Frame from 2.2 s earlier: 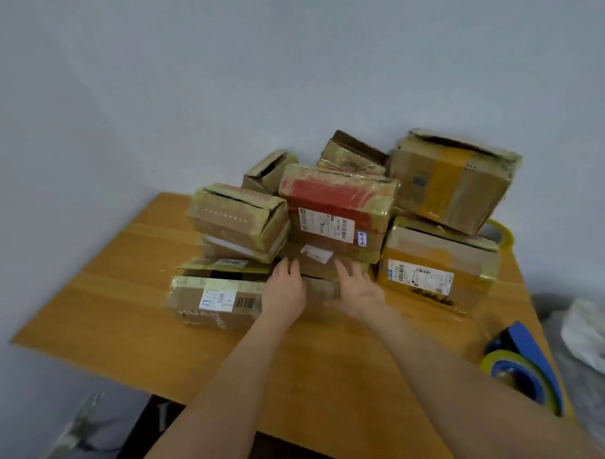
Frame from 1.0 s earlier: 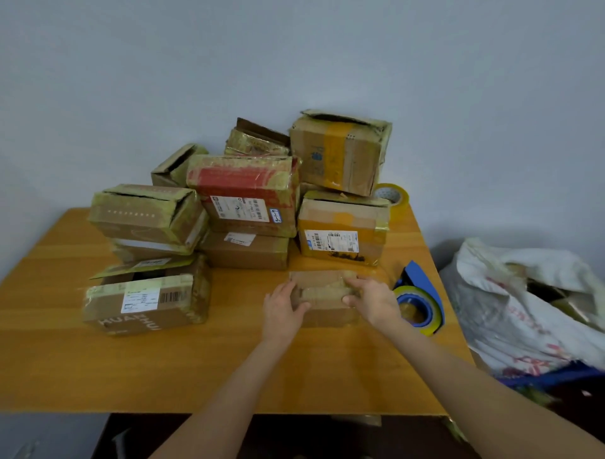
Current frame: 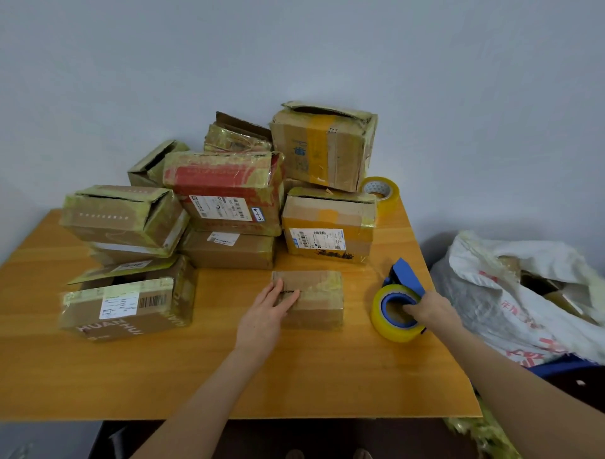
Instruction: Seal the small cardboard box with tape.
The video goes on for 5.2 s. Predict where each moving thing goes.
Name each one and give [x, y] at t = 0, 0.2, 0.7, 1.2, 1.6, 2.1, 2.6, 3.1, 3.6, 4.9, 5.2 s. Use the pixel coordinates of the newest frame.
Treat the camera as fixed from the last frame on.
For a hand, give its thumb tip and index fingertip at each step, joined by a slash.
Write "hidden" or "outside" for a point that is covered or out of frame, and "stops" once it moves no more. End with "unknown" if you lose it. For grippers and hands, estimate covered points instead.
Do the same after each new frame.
small brown cardboard box: [308, 299] [309, 299] [306, 299] [303, 305] [303, 305] [303, 305] [303, 305] [308, 305] [309, 299] [291, 301] [288, 299]
blue tape dispenser with tape roll: [400, 304] [393, 308] [395, 285] [325, 270] [324, 271] [327, 270] [318, 276] [317, 275] [347, 276] [355, 295] [348, 293]
left hand: [279, 325]/[297, 298] [277, 333]/[296, 302] [284, 307]/[292, 281] [277, 302]/[283, 282] [277, 264]/[279, 275] [253, 271]/[256, 280] [267, 291]/[268, 292] [295, 308]/[288, 280] [289, 305]/[289, 274] [287, 309]/[285, 275] [298, 309]/[292, 269]
right hand: [405, 310]/[421, 314] [404, 318]/[417, 316] [381, 281]/[395, 274] [332, 292]/[323, 252] [330, 289]/[320, 251] [328, 283]/[317, 241] [313, 286]/[308, 246] [308, 284]/[305, 240] [349, 288]/[334, 246] [354, 307]/[353, 272] [346, 305]/[344, 270]

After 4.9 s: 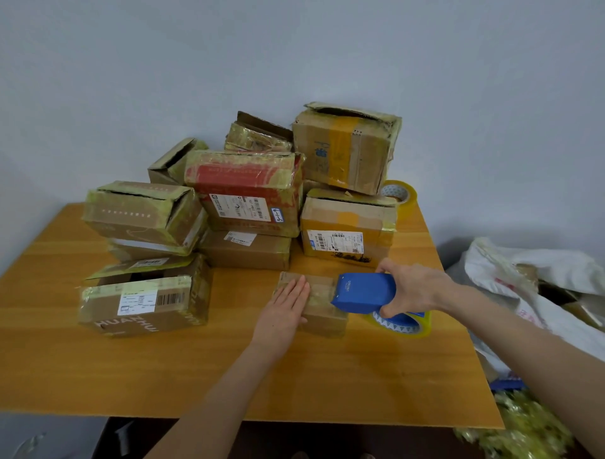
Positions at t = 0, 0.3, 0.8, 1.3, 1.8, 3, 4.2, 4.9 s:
small brown cardboard box: [313, 304] [310, 302] [308, 302] [308, 300] [309, 300] [311, 300] [322, 293] [321, 290]
blue tape dispenser with tape roll: [379, 300] [371, 298] [384, 300] [383, 308] [394, 311] [397, 316] [395, 291] [387, 289]
left hand: [307, 311]/[306, 278] [318, 313]/[313, 271] [322, 312]/[324, 281] [334, 318]/[327, 275] [348, 315]/[342, 279] [341, 320]/[341, 282] [322, 322]/[335, 288] [330, 272]/[328, 283]
right hand: [378, 312]/[377, 277] [369, 310]/[367, 274] [388, 313]/[373, 274] [388, 322]/[375, 285] [399, 329]/[385, 287] [387, 323]/[381, 303] [395, 303]/[393, 283] [397, 313]/[385, 281]

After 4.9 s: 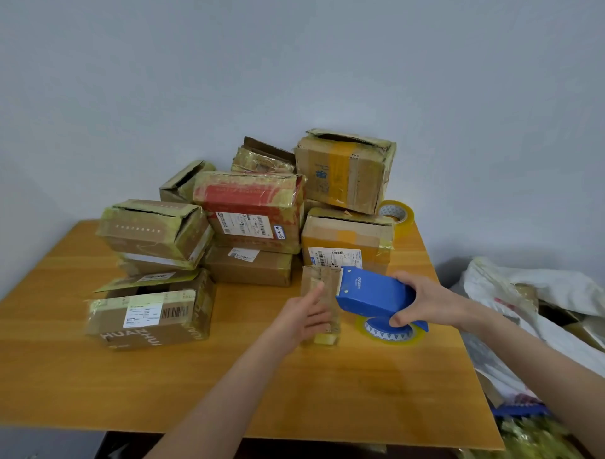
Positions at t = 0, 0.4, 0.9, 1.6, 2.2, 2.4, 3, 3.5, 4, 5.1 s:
blue tape dispenser with tape roll: [382, 303] [362, 317] [376, 317] [392, 330] [381, 335] [381, 334] [397, 334] [383, 338] [401, 327] [406, 327]
left hand: [328, 286]/[327, 298] [314, 305]/[316, 313] [278, 304]/[277, 314] [282, 312]/[282, 323] [286, 330]/[269, 323] [279, 326]/[279, 312] [321, 346]/[334, 309] [324, 348]/[335, 308] [324, 350]/[337, 308] [309, 318]/[300, 309]
right hand: [391, 326]/[381, 295] [361, 336]/[358, 293] [381, 332]/[368, 294] [396, 344]/[384, 306] [384, 350]/[374, 313] [383, 349]/[375, 314] [402, 351]/[389, 315] [381, 353]/[372, 326] [384, 331]/[387, 319] [328, 319]/[336, 318]

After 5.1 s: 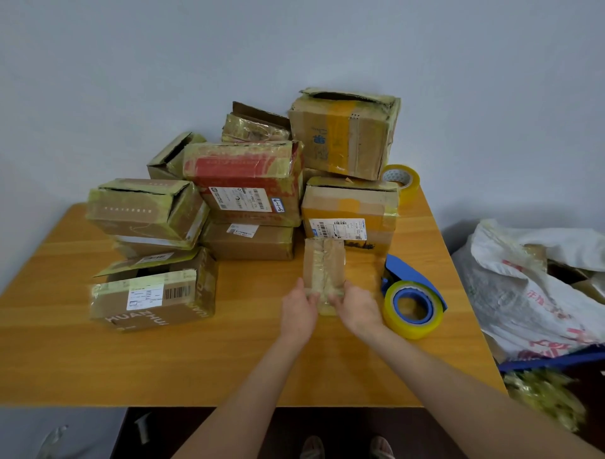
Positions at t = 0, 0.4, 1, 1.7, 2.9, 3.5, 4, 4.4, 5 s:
small brown cardboard box: [324, 275] [324, 278] [326, 275] [325, 276] [332, 285] [332, 277] stops
blue tape dispenser with tape roll: [413, 300] [413, 300] [413, 300] [413, 300] [413, 300] [411, 299] [393, 308] [395, 311] [399, 268]
left hand: [314, 291]/[304, 283] [301, 285]/[293, 278] [318, 306]/[304, 282] [306, 304]/[300, 295] [321, 287]/[298, 259] [334, 304]/[335, 265] [327, 302]/[334, 267] [326, 302]/[333, 268] [328, 249]/[321, 255]
right hand: [333, 292]/[341, 289] [347, 285]/[346, 282] [333, 306]/[335, 285] [334, 305]/[336, 291] [348, 278]/[357, 279] [413, 292]/[426, 300] [402, 311]/[412, 301] [394, 308]/[407, 301] [407, 291]/[400, 253]

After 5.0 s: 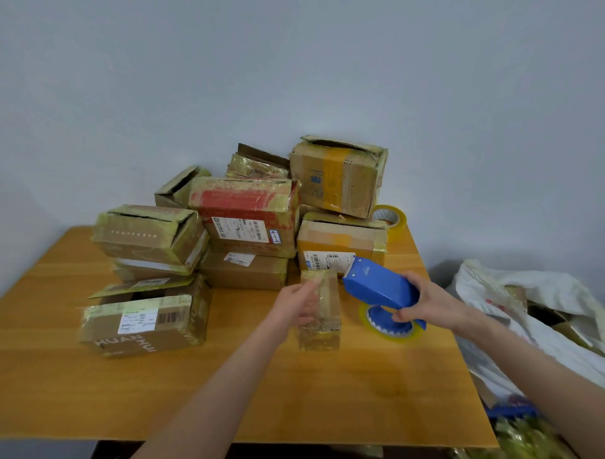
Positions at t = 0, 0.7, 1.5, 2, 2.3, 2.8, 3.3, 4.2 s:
blue tape dispenser with tape roll: [385, 297] [365, 308] [374, 310] [403, 326] [393, 329] [379, 331] [375, 331] [372, 336]
left hand: [320, 278]/[313, 285] [323, 292]/[328, 302] [293, 298]/[295, 307] [279, 311]/[283, 321] [283, 314]/[288, 323] [275, 330]/[269, 324] [320, 341]/[327, 301] [321, 343]/[329, 301]
right hand: [393, 321]/[386, 285] [376, 334]/[363, 294] [381, 328]/[367, 290] [414, 344]/[397, 307] [403, 346]/[388, 312] [389, 349]/[377, 320] [375, 347]/[363, 302] [372, 347]/[352, 311]

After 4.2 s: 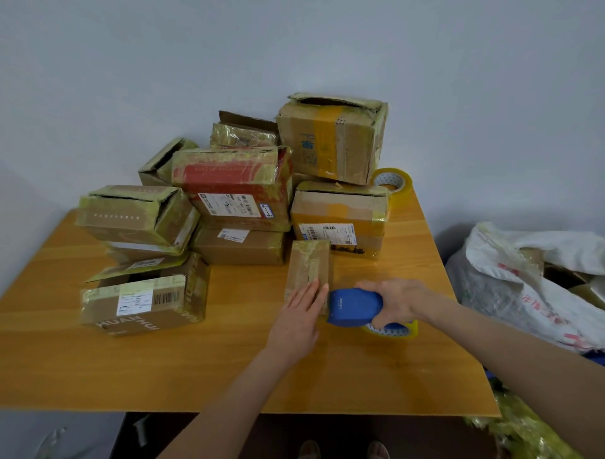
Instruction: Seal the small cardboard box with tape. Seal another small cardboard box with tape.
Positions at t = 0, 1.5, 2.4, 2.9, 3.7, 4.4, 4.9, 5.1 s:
small brown cardboard box: [308, 277] [309, 278] [308, 270] [309, 270] [255, 301] [198, 301] stops
blue tape dispenser with tape roll: [371, 311] [387, 286] stops
left hand: [318, 319]/[324, 277] [293, 292]/[296, 292] [310, 307]/[287, 285] [291, 295]/[288, 282] [218, 282]/[218, 266] [174, 229]/[179, 227] [151, 177]/[159, 176] [178, 147]/[174, 140]
right hand: [370, 322]/[351, 285] [313, 290]/[322, 304] [313, 305]/[326, 273] [316, 302]/[316, 273] [260, 311]/[271, 301] [222, 233]/[224, 230] [192, 173]/[192, 171] [221, 130]/[221, 124]

